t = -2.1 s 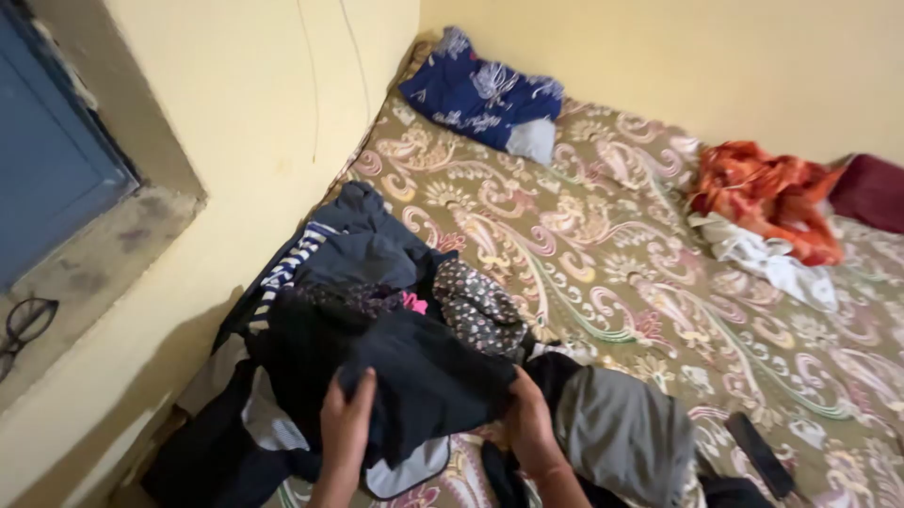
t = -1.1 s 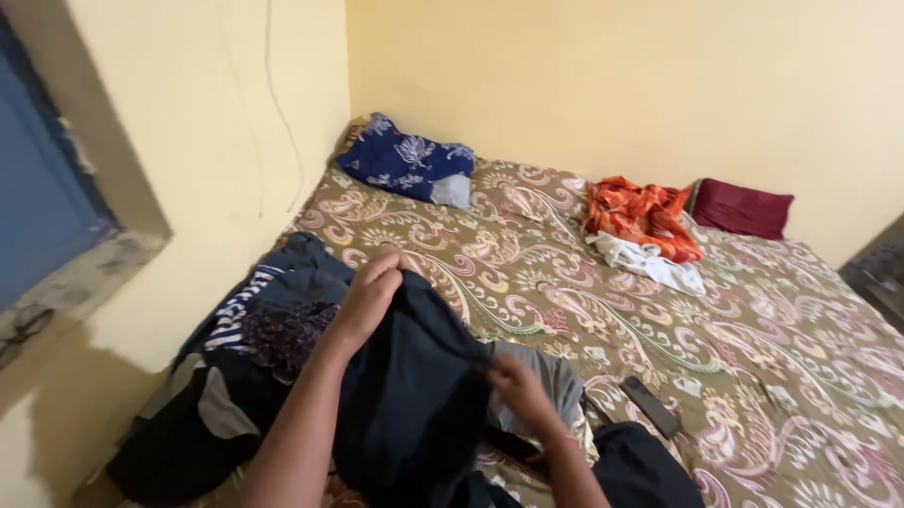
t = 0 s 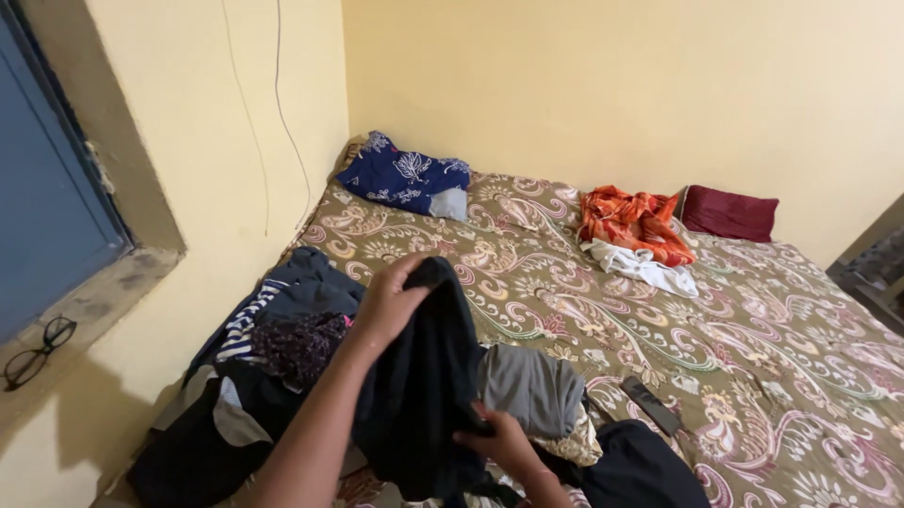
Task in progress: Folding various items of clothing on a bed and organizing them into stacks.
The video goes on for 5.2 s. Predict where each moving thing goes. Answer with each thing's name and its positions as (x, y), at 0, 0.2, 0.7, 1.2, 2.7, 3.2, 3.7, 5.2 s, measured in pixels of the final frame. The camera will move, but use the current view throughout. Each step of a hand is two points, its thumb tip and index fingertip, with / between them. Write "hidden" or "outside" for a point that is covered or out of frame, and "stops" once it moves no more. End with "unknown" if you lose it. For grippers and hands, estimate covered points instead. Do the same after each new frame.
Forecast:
black garment with red tag: (421, 381) (423, 374) (433, 317) (454, 356) (429, 369) (423, 345) (425, 341) (433, 431)
left hand: (429, 289)/(440, 263) (378, 268)/(373, 241) (325, 212)/(326, 194) (361, 251)/(347, 236) (431, 271)/(424, 268) (428, 289)/(449, 260) (404, 314)/(401, 298) (432, 387)/(441, 392)
right hand: (462, 438)/(469, 408) (530, 393)/(540, 371) (549, 320)/(561, 313) (557, 281)/(568, 279) (485, 290)/(472, 293) (442, 297)/(452, 237) (469, 268)/(461, 260) (443, 425)/(439, 368)

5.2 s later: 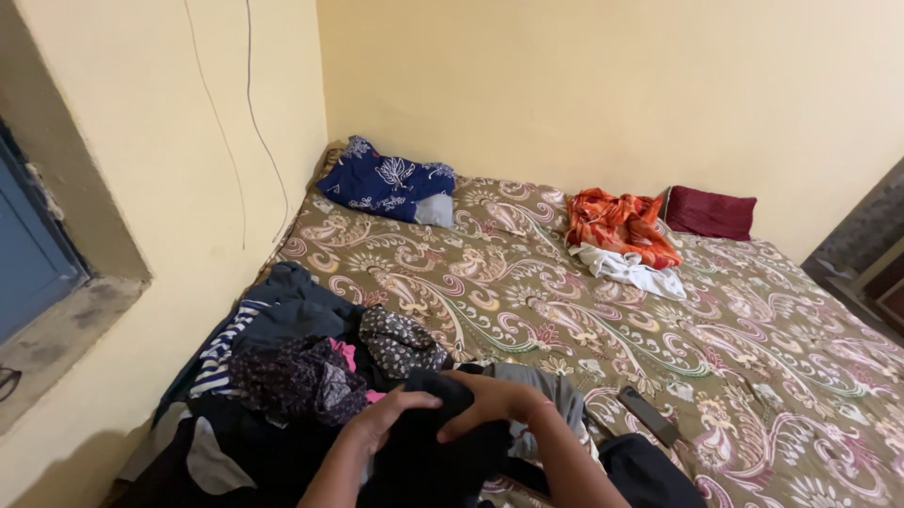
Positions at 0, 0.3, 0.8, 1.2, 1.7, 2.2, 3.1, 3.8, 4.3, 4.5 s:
black garment with red tag: (435, 444) (446, 433) (426, 406) (447, 420) (518, 448) (519, 400) (535, 371) stops
left hand: (433, 398)/(440, 402) (429, 381)/(423, 366) (374, 418)/(395, 420) (361, 417)/(407, 409) (457, 452)/(464, 430) (489, 385)/(467, 377) (533, 369)/(537, 348) stops
right hand: (446, 439)/(439, 378) (467, 405)/(464, 382) (443, 370)/(439, 358) (516, 393)/(496, 398) (581, 439)/(569, 440) (579, 406)/(594, 399) (551, 374)/(552, 354) stops

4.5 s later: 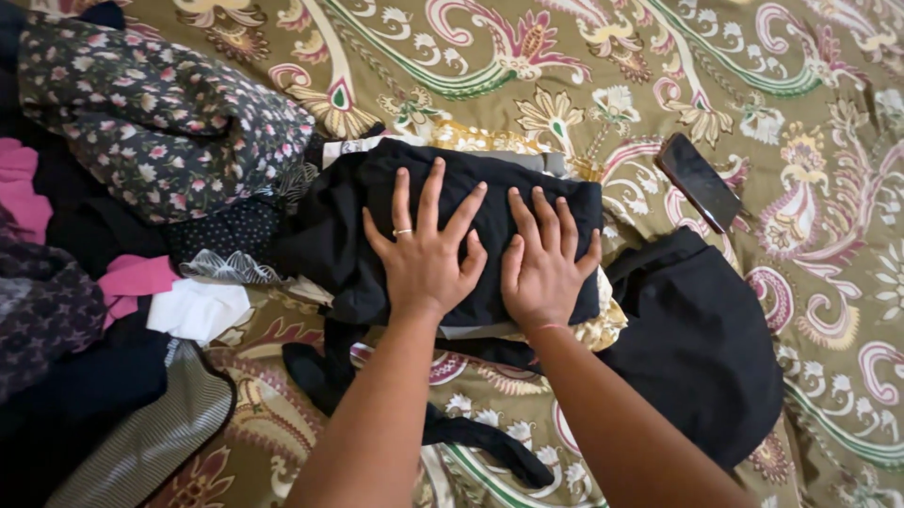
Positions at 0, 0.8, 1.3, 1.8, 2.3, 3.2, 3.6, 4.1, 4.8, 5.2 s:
black garment with red tag: (469, 233) (484, 225) (475, 222) (490, 224) (483, 223) (464, 289) (478, 304) (498, 353) (415, 462) outside
stack of folded clothes: (473, 243) (473, 243) (473, 243) (473, 243) (489, 237) (466, 298) (481, 313) (500, 356) (421, 450) outside
left hand: (474, 235)/(483, 185) (481, 225)/(491, 173) (466, 223)/(478, 174) (489, 236)/(482, 206) (500, 270)/(463, 337) (432, 315)/(428, 320) (444, 322)/(450, 323) (441, 375)/(427, 379) outside outside
right hand: (516, 239)/(518, 193) (525, 227)/(525, 182) (511, 224)/(514, 178) (530, 232)/(538, 183) (518, 168)/(538, 114) (536, 249)/(537, 271) (540, 270)/(537, 284) (569, 329)/(544, 336) (496, 398)/(476, 406) outside

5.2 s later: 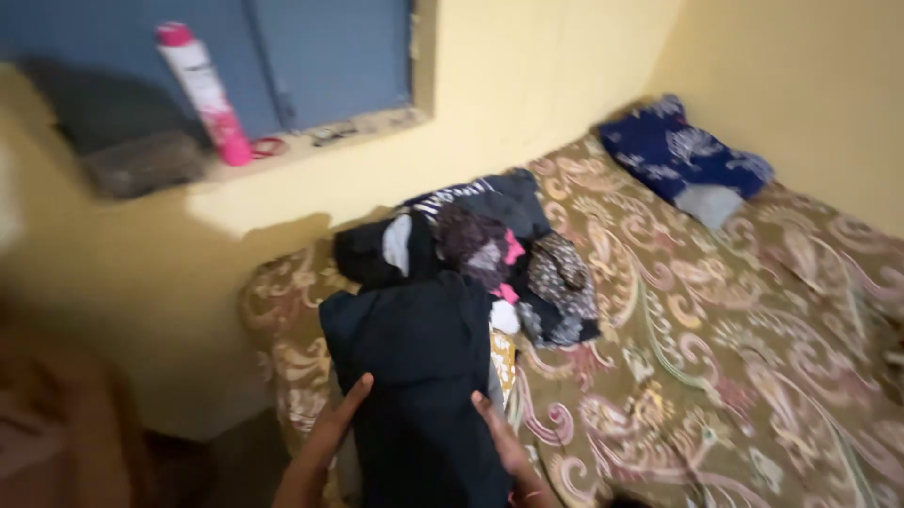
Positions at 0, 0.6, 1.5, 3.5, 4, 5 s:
black garment with red tag: (421, 388) (209, 446) outside outside hidden hidden
stack of folded clothes: (424, 395) (221, 449) outside outside outside hidden
left hand: (364, 379)/(366, 396) (102, 467)/(142, 479) unknown
right hand: (478, 393)/(456, 409) (283, 415)/(271, 427) outside outside outside unknown

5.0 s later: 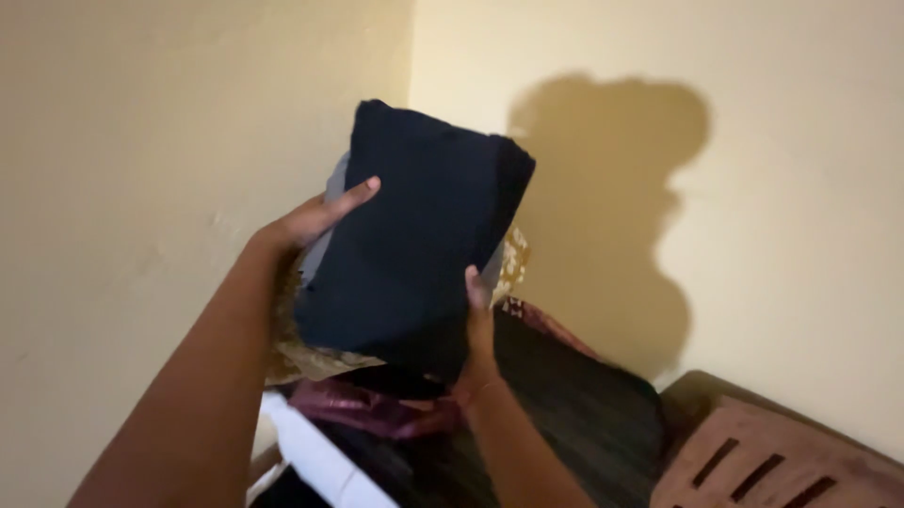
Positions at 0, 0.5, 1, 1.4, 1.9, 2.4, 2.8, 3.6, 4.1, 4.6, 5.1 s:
black garment with red tag: (410, 240) (371, 264) (369, 264) (355, 260) (349, 255) (341, 262) (341, 262) hidden hidden hidden hidden
stack of folded clothes: (404, 257) (370, 278) (354, 285) (344, 281) (337, 275) (339, 284) (339, 284) hidden hidden hidden hidden
left hand: (375, 180)/(366, 193) (348, 214)/(335, 197) (384, 263)/(378, 226) (370, 261)/(366, 222) (367, 255)/(363, 215) (511, 336)/(524, 300) (655, 481)/(677, 438) outside unknown
right hand: (466, 270)/(434, 268) (401, 283)/(410, 290) (405, 280)/(440, 250) (376, 262)/(385, 226) (382, 280)/(387, 244) (502, 363)/(536, 307) (658, 479)/(659, 412) unknown

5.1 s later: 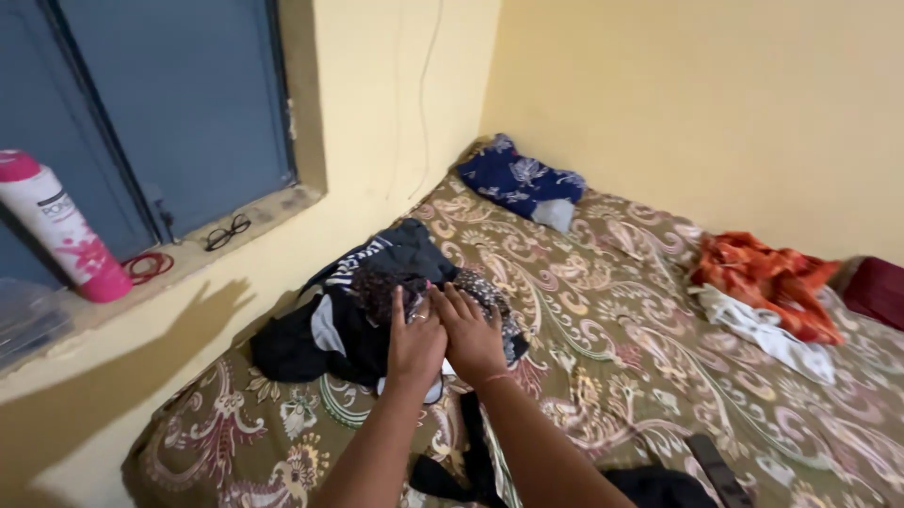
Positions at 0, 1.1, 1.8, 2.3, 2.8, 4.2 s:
dark floral print garment: (483, 294) (483, 294) (478, 340) (477, 384) (500, 386) (551, 456)
left hand: (436, 333)/(437, 314) (445, 305)/(453, 283) (456, 337)/(457, 351) (474, 383)/(484, 372) (514, 374)/(500, 376) (527, 473)/(546, 500)
right hand: (444, 328)/(435, 289) (483, 341)/(500, 332) (457, 388)/(458, 378) unknown

